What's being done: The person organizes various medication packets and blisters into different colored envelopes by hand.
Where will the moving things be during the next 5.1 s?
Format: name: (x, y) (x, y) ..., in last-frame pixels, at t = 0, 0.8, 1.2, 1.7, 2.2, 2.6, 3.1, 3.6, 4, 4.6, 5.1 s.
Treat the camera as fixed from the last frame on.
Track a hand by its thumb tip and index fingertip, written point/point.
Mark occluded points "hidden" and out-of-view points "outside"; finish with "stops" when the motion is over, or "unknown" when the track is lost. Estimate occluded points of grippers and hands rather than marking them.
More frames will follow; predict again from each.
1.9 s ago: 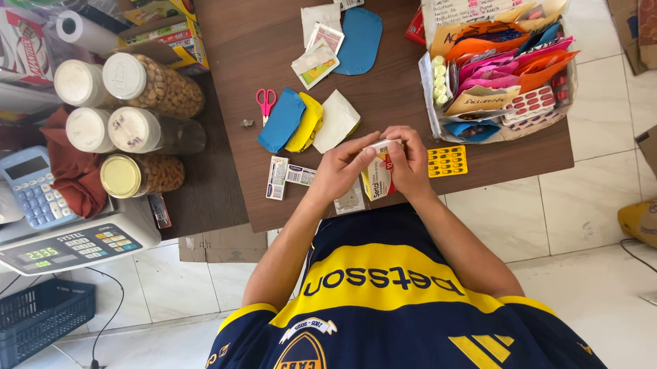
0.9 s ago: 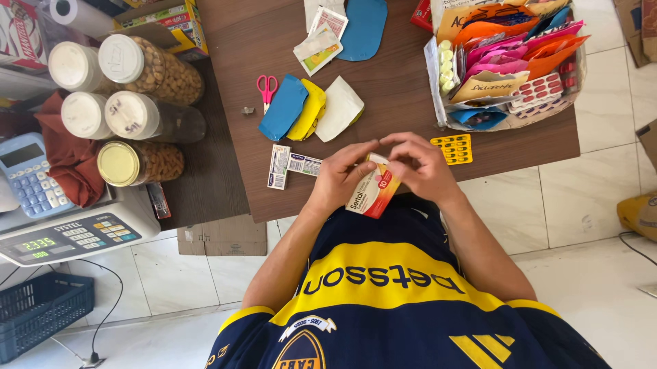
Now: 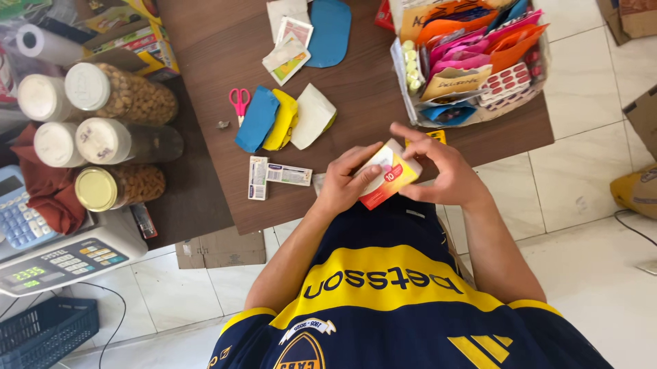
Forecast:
white, yellow and red Sertal medicine box: (388, 174) (446, 8) (435, 7) (429, 20) (428, 17) (426, 14) (424, 29) (426, 34) (425, 35) (425, 43) (425, 43)
left hand: (381, 169)/(381, 143) (423, 97)/(420, 70) (422, 93)/(431, 66) (425, 99)/(429, 80) (427, 102)/(431, 80) (426, 102)/(432, 83) (429, 104)/(436, 90) (429, 105)/(435, 89) (427, 107)/(430, 85) (426, 106)/(426, 82) (425, 110)/(419, 80)
right hand: (395, 192)/(405, 159) (444, 41)/outside (434, 40)/outside (429, 50)/(438, 4) (429, 32)/outside (418, 27)/outside (419, 50)/(422, 8) (425, 49)/(428, 6) (426, 53)/(417, 9) (422, 59)/(413, 25) (425, 62)/(414, 28)

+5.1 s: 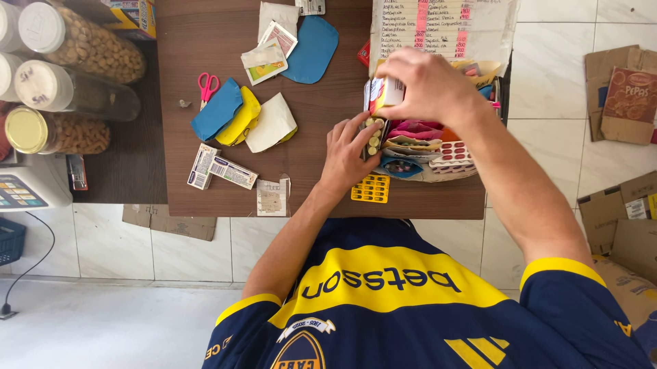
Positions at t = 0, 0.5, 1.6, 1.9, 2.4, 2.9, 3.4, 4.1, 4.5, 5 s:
white, yellow and red Sertal medicine box: (385, 94) (392, 77) (390, 79) (387, 85) (388, 85) (387, 88) (381, 91) (379, 88) (383, 80) (383, 80)
left hand: (378, 152)/(377, 124) (378, 152)/(378, 123) (375, 66)/(376, 63) (360, 61)/(375, 57) (364, 90)/(373, 73) (363, 92)/(371, 73) (363, 89)/(371, 72) (363, 91)/(369, 76) (364, 116)/(366, 82) (378, 130)/(368, 92)
right hand: (380, 112)/(379, 77) (390, 90)/(391, 49) (390, 98)/(389, 55) (386, 97)/(382, 62) (384, 99)/(381, 64) (383, 103)/(380, 68) (371, 110)/(369, 74) (367, 118)/(363, 58) (440, 63)/(454, 37) (494, 127)/(501, 107)

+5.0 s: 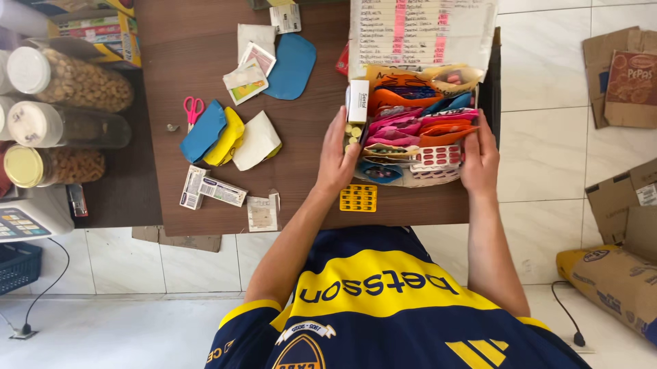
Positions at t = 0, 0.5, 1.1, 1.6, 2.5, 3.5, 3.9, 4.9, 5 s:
blister strip of purple pills: (242, 75) (242, 75) (242, 75) (242, 75) (242, 75) (246, 83) (243, 90) (438, 176) (447, 168)
left hand: (357, 144)/(345, 108) (354, 156)/(336, 115) (355, 157)/(338, 116) (361, 160)/(341, 118) (292, 148)/(277, 122) (242, 94)/(241, 79) (231, 100)/(226, 94) (359, 199)/(366, 190) (389, 208)/(394, 197)
right hand: (472, 135)/(479, 114) (454, 143)/(475, 114) (454, 142)/(476, 114) (452, 144)/(475, 114) (487, 148)/(491, 140) (253, 88)/(262, 76) (261, 94)/(262, 91) (458, 182)/(470, 174) (471, 172)/(483, 163)

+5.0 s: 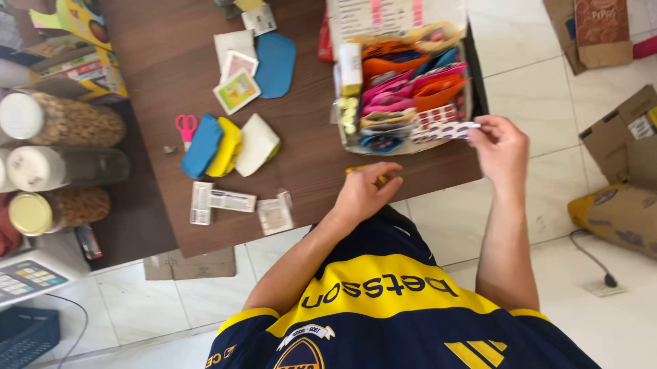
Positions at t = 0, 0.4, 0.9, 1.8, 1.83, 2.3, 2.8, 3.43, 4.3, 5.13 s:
yellow-green medicine sachet: (236, 91) (236, 91) (236, 91) (236, 91) (236, 91) (236, 91) (236, 91) (236, 91) (241, 95) (259, 112)
left hand: (399, 181)/(402, 169) (443, 168)/(430, 143) (429, 161)/(418, 131) (424, 158)/(425, 143) (424, 157)/(425, 143) (434, 158)/(423, 142) (435, 162)/(424, 141) (322, 167)/(319, 159) (233, 104)/(224, 95) (247, 127)/(249, 127)
right hand: (469, 131)/(479, 120) (455, 127)/(457, 118) (455, 135)/(455, 135) (454, 141)/(453, 141) (453, 142)/(453, 141) (444, 147)/(453, 137) (444, 144)/(454, 137) (336, 166)/(336, 161) (253, 99)/(261, 88) (265, 105)/(271, 97)

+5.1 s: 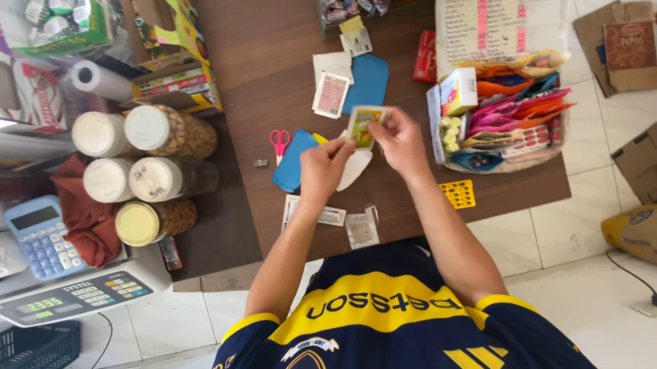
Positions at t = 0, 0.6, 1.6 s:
yellow-green medicine sachet: (365, 128) (518, 135) (490, 117)
left hand: (355, 143)/(354, 142) (488, 173)/(477, 152) (498, 152)/(490, 138)
right hand: (371, 121)/(375, 114) (508, 149)/(534, 111) (485, 132)/(490, 97)

